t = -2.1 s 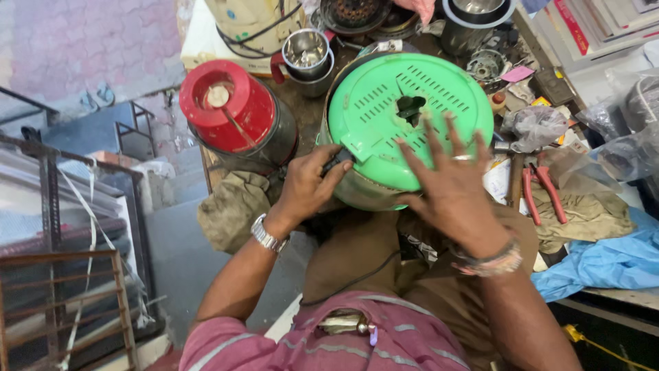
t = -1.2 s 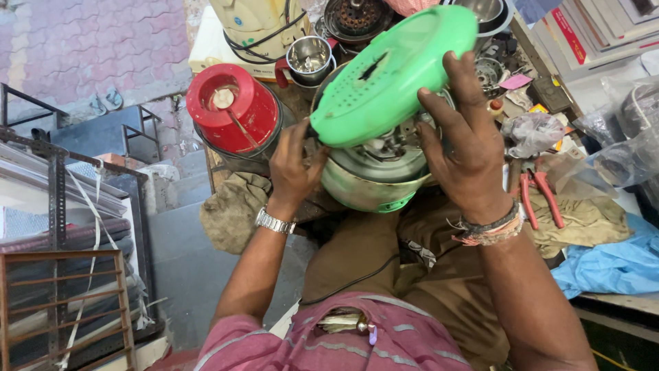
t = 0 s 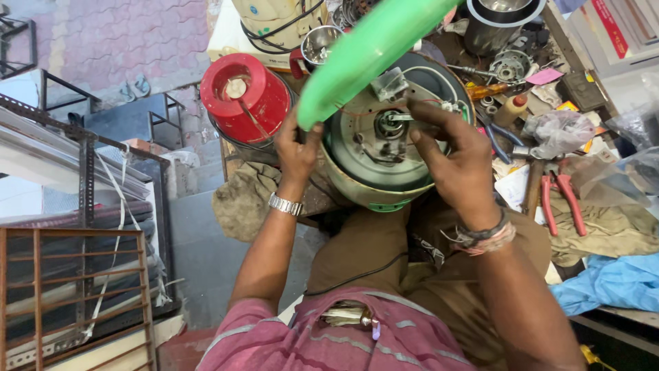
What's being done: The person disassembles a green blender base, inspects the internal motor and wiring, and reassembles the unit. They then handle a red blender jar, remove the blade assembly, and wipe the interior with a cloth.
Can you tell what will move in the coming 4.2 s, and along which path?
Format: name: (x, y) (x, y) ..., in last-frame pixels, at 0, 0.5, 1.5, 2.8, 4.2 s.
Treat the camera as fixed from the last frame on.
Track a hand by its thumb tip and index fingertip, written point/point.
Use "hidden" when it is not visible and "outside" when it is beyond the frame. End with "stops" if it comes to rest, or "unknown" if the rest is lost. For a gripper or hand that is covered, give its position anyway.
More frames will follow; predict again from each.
green vented base cover: (371, 46) (303, 46) (297, 48) (350, 28) (347, 26)
round appliance body with wiring: (394, 134) (369, 130) (365, 129) (374, 131) (374, 132)
left hand: (319, 122)/(305, 99) (277, 119)/(288, 115) (279, 115)/(281, 105) (298, 76)/(310, 77) (286, 71)/(305, 63)
right hand: (414, 134)/(418, 106) (405, 157)/(397, 144) (393, 161)/(385, 150) (369, 200)/(362, 194) (457, 249)/(474, 225)

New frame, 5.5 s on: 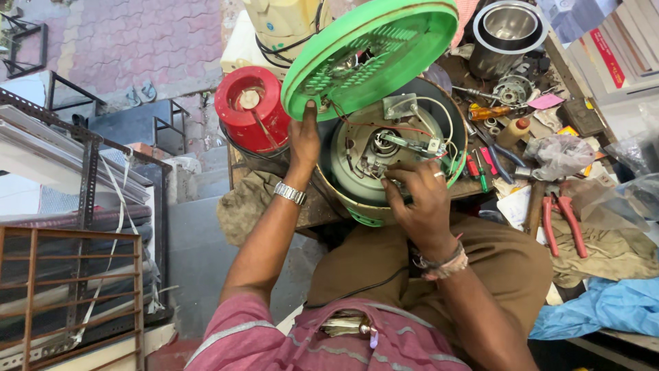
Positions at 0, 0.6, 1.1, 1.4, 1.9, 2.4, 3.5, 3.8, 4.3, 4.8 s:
green vented base cover: (369, 57) (361, 57) (346, 59) (342, 63) (342, 59) (341, 59) (342, 61) (343, 62) (340, 60) (329, 59)
left hand: (310, 104)/(317, 112) (307, 107)/(309, 98) (302, 113)/(304, 106) (305, 111)/(304, 103) (305, 110)/(310, 104) (306, 108)/(309, 103) (303, 113)/(307, 110) (304, 114)/(306, 108) (302, 115)/(302, 106) (291, 115)/(294, 107)
right hand: (384, 181)/(389, 172) (395, 180)/(399, 176) (455, 127)/(457, 116) (492, 121)/(481, 131) (471, 136)/(464, 160) (470, 142)/(465, 158) (473, 140)/(470, 154) (474, 142)/(473, 156) (475, 142)/(467, 153) (464, 144)/(459, 144)

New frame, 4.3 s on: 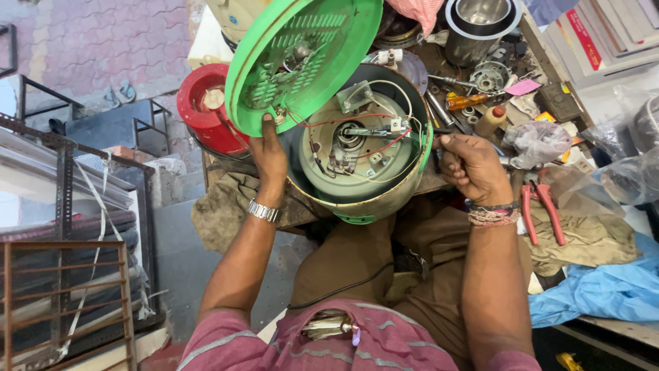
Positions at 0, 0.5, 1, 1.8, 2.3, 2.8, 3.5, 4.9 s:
green vented base cover: (304, 58) (295, 57) (281, 56) (315, 53) (314, 55) (327, 60) (324, 60) (305, 61)
round appliance body with wiring: (357, 143) (350, 146) (344, 147) (361, 145) (364, 145) (364, 149) (365, 149) (358, 145)
left hand: (267, 117)/(270, 107) (259, 117)/(263, 108) (255, 115)/(261, 109) (269, 116)/(274, 112) (268, 123)/(270, 114) (272, 122)/(276, 113) (273, 122)/(275, 113) (265, 125)/(272, 122)
right hand: (448, 138)/(440, 149) (435, 140)/(430, 141) (428, 143)/(423, 143) (378, 151)/(387, 134) (294, 130)/(297, 121) (301, 122)/(300, 118) (304, 123)/(283, 111) (461, 159)/(464, 153)

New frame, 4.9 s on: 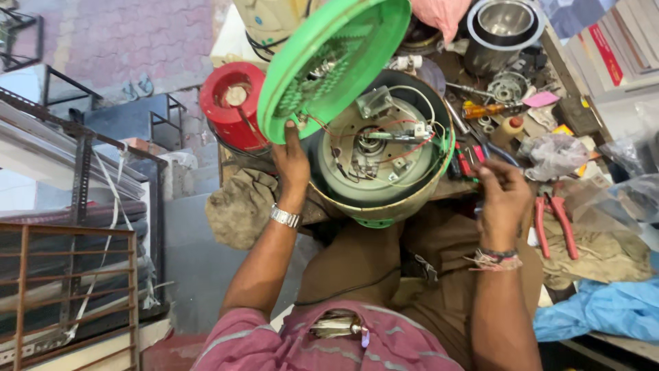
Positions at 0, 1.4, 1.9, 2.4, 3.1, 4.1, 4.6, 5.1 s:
left hand: (291, 125)/(296, 122) (308, 142)/(301, 125) (303, 135)/(299, 124) (303, 134)/(301, 123) (304, 136)/(301, 125) (321, 145)/(307, 124) (333, 149)/(309, 120) (333, 150)/(312, 122)
right hand: (483, 168)/(486, 162) (417, 198)/(449, 151) (424, 197)/(454, 148) stops

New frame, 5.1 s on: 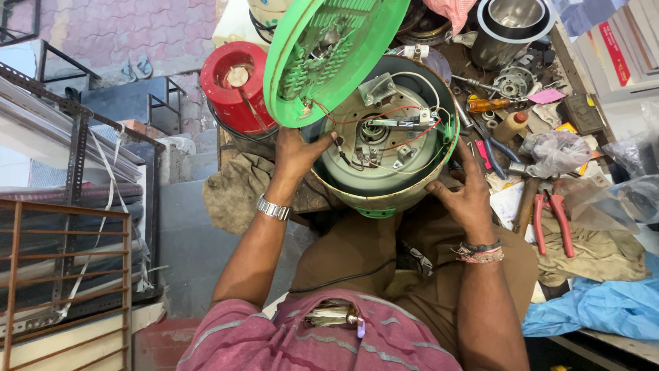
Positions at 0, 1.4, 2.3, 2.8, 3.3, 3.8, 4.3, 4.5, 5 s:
green vented base cover: (336, 49) (382, 116) (435, 111) (435, 116) (448, 111) (432, 118) (434, 110) (442, 107) (419, 120)
round appliance body with wiring: (382, 135) (364, 169) (400, 170) (407, 171) (417, 166) (405, 172) (406, 165) (412, 164) (395, 174)
black power cord: (347, 279) (347, 279) (347, 279) (353, 278) (365, 270) (359, 272) (359, 272) (359, 272) (352, 227)
left hand: (335, 136)/(315, 106) (298, 146)/(288, 112) (335, 146)/(336, 142) (344, 143)/(342, 138) (347, 139)/(347, 132) (367, 86)/(373, 56) (365, 84)/(364, 54) (320, 105)/(328, 79) (343, 223)/(337, 230)
right hand: (425, 186)/(460, 137) (426, 205)/(483, 136) (468, 189)/(521, 130) (447, 192)/(500, 131) (457, 187)/(496, 131) (453, 191)/(497, 127) (453, 185)/(503, 126) (453, 181)/(504, 130) (396, 251)/(404, 238)

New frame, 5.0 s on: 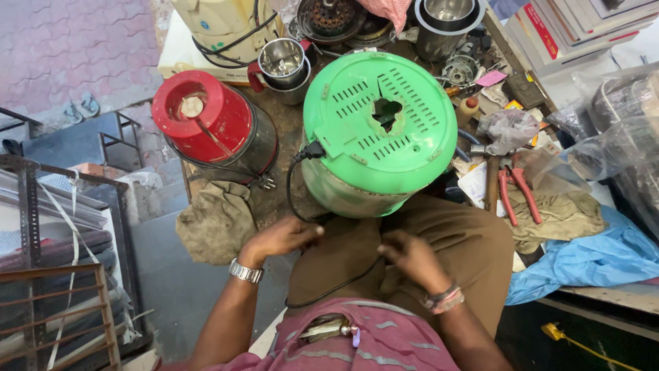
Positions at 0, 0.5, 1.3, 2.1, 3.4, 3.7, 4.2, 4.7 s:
black power cord: (329, 237) (302, 219) (253, 229) (380, 246) (348, 185) (343, 206) (378, 258) (393, 277)
left hand: (323, 232)/(319, 239) (340, 240)/(334, 226) (260, 209)/(279, 197) (339, 239)/(354, 198) (226, 177)/(262, 133) (400, 270)/(422, 213) (387, 234)/(391, 197) (386, 276)/(399, 259)
right hand: (380, 247)/(386, 234) (355, 265)/(356, 245) (384, 241)/(373, 239) (444, 255)/(446, 244) (401, 218)/(405, 217) (391, 301)/(389, 290) (412, 247)/(418, 220) (489, 209)/(479, 203)

